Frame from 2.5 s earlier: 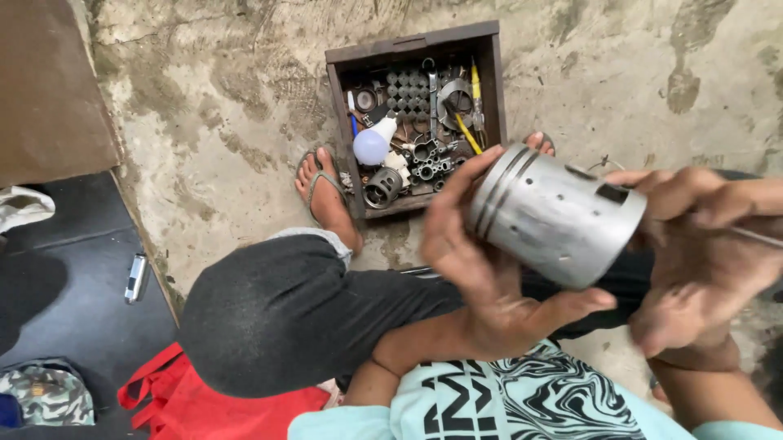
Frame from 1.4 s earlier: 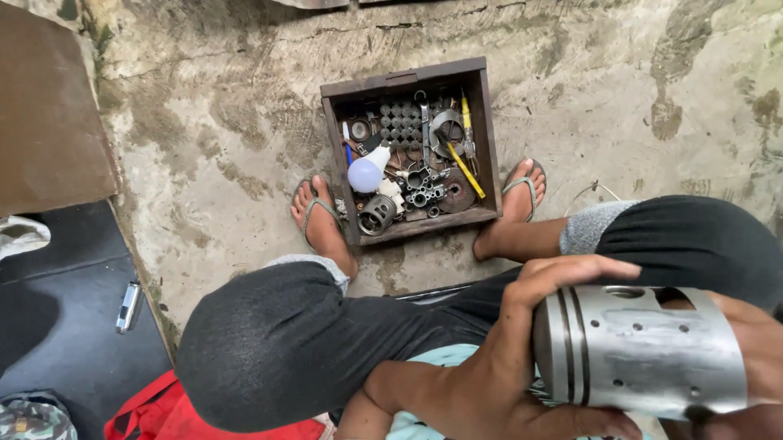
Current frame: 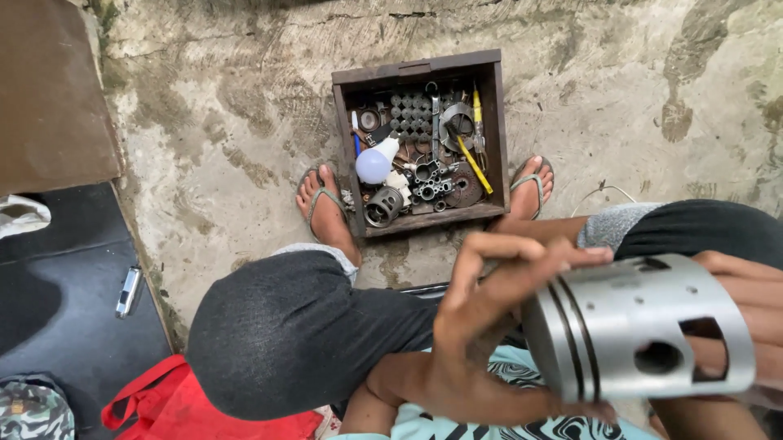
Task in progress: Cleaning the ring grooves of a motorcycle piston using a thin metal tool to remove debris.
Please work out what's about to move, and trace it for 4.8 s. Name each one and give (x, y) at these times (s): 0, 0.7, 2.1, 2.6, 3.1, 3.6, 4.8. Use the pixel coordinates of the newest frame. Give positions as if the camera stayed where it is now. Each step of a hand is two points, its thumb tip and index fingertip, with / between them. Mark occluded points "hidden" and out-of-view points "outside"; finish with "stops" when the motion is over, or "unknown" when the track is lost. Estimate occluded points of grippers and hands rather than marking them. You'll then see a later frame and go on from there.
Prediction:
silver motorcycle piston: (639, 330) (525, 247) (523, 266) (527, 268) (516, 272) stops
thin metal pick tool: hidden (704, 258) (662, 302) (669, 295) (659, 309) (654, 310) (646, 292)
left hand: (597, 401)/(567, 255) (531, 267)/(486, 188) (536, 287)/(529, 212) (544, 287)/(535, 215) (539, 290)/(521, 224) (546, 289)/(523, 224) (544, 283)/(514, 223)
right hand: (662, 377)/(654, 353) (727, 319)/(669, 272) (597, 286)/(646, 304) (602, 268)/(612, 279) (577, 281)/(590, 289) (578, 294)/(626, 297) (570, 292)/(629, 279)

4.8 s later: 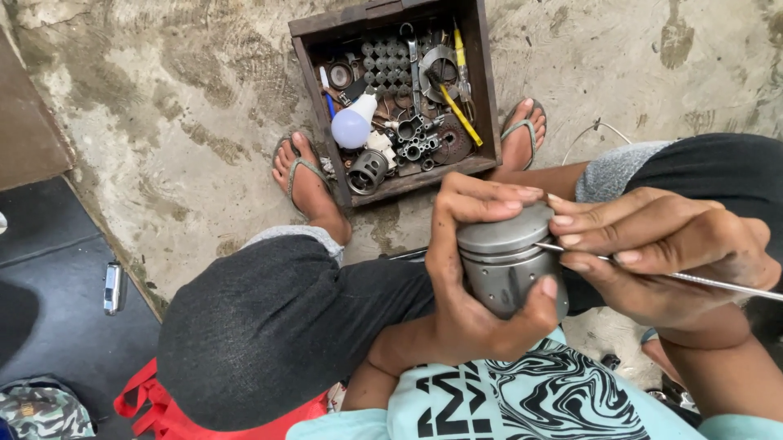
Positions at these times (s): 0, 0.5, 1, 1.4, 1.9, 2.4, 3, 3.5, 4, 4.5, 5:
thin metal pick tool: (661, 271) (666, 278) (666, 271) (654, 283) (648, 278) (644, 269) (663, 266) (660, 280) (659, 271) (648, 277) (642, 281)
left hand: (546, 275)/(509, 209) (552, 266)/(519, 199) (544, 274)/(518, 202) (542, 274)/(509, 209) (546, 261)/(506, 203) (559, 265)/(524, 194) (541, 264)/(529, 193) (527, 267)/(519, 195) (511, 258)/(515, 184) (508, 260)/(517, 186) (512, 267)/(509, 190)
right hand: (573, 271)/(641, 257) (577, 265)/(646, 264) (575, 262)/(653, 254) (554, 273)/(636, 265) (547, 264)/(630, 260) (547, 255)/(619, 258) (587, 250)/(639, 260) (606, 280)/(628, 273) (619, 250)/(634, 260) (661, 275)/(617, 258) (631, 277)/(601, 256)

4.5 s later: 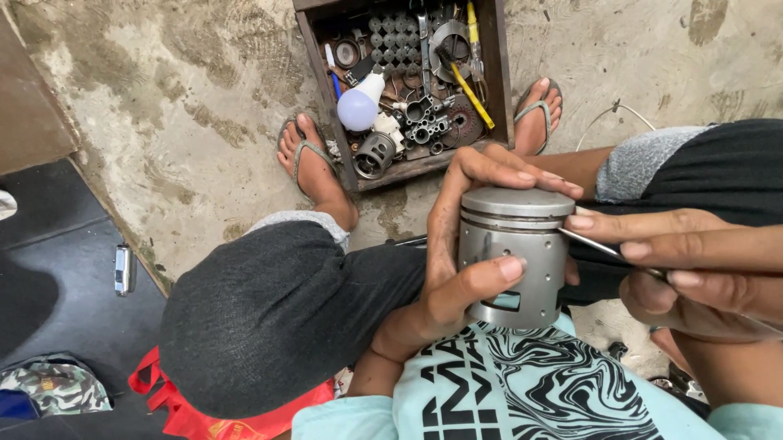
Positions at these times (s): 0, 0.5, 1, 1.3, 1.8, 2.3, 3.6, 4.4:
silver motorcycle piston: (514, 257) (510, 256) (511, 255) (515, 266) (566, 247) (544, 263) (533, 236) (538, 254)
thin metal pick tool: (663, 275) (657, 279) (661, 286) (669, 282) (708, 236) (701, 240) (667, 269) (686, 243)
left hand: (515, 260)/(526, 179) (520, 267)/(518, 184) (525, 269)/(513, 191) (526, 277)/(522, 199) (574, 326)/(564, 176) (605, 320)/(570, 191) (600, 248)/(550, 173) (604, 281)/(543, 187)
right hand: (676, 273)/(631, 255) (644, 274)/(614, 252) (612, 273)/(607, 250) (616, 272)/(632, 276) (683, 236)/(700, 225) (668, 232)/(693, 221) (581, 272)/(602, 268) (645, 228)/(695, 233)

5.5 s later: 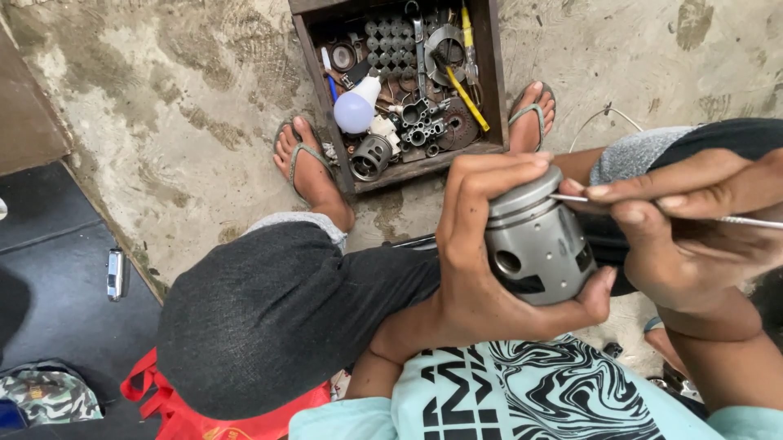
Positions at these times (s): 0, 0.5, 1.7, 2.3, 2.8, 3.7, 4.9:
silver motorcycle piston: (538, 236) (528, 225) (512, 206) (513, 220) (515, 225) (535, 218) (554, 220)
thin metal pick tool: (677, 213) (688, 190) (645, 234) (672, 210) (663, 226) (687, 182) (637, 173)
left hand: (610, 270)/(538, 160) (573, 236)/(543, 138) (583, 214)/(512, 159) (553, 218)/(517, 164) (554, 225)/(518, 171) (571, 236)/(561, 145) (480, 334)/(500, 182)
right hand: (627, 193)/(690, 193) (646, 179)/(703, 170) (573, 239)/(617, 225) (620, 192)/(663, 191) (613, 208)/(682, 200) (645, 161)/(703, 161) (557, 278)/(558, 173)

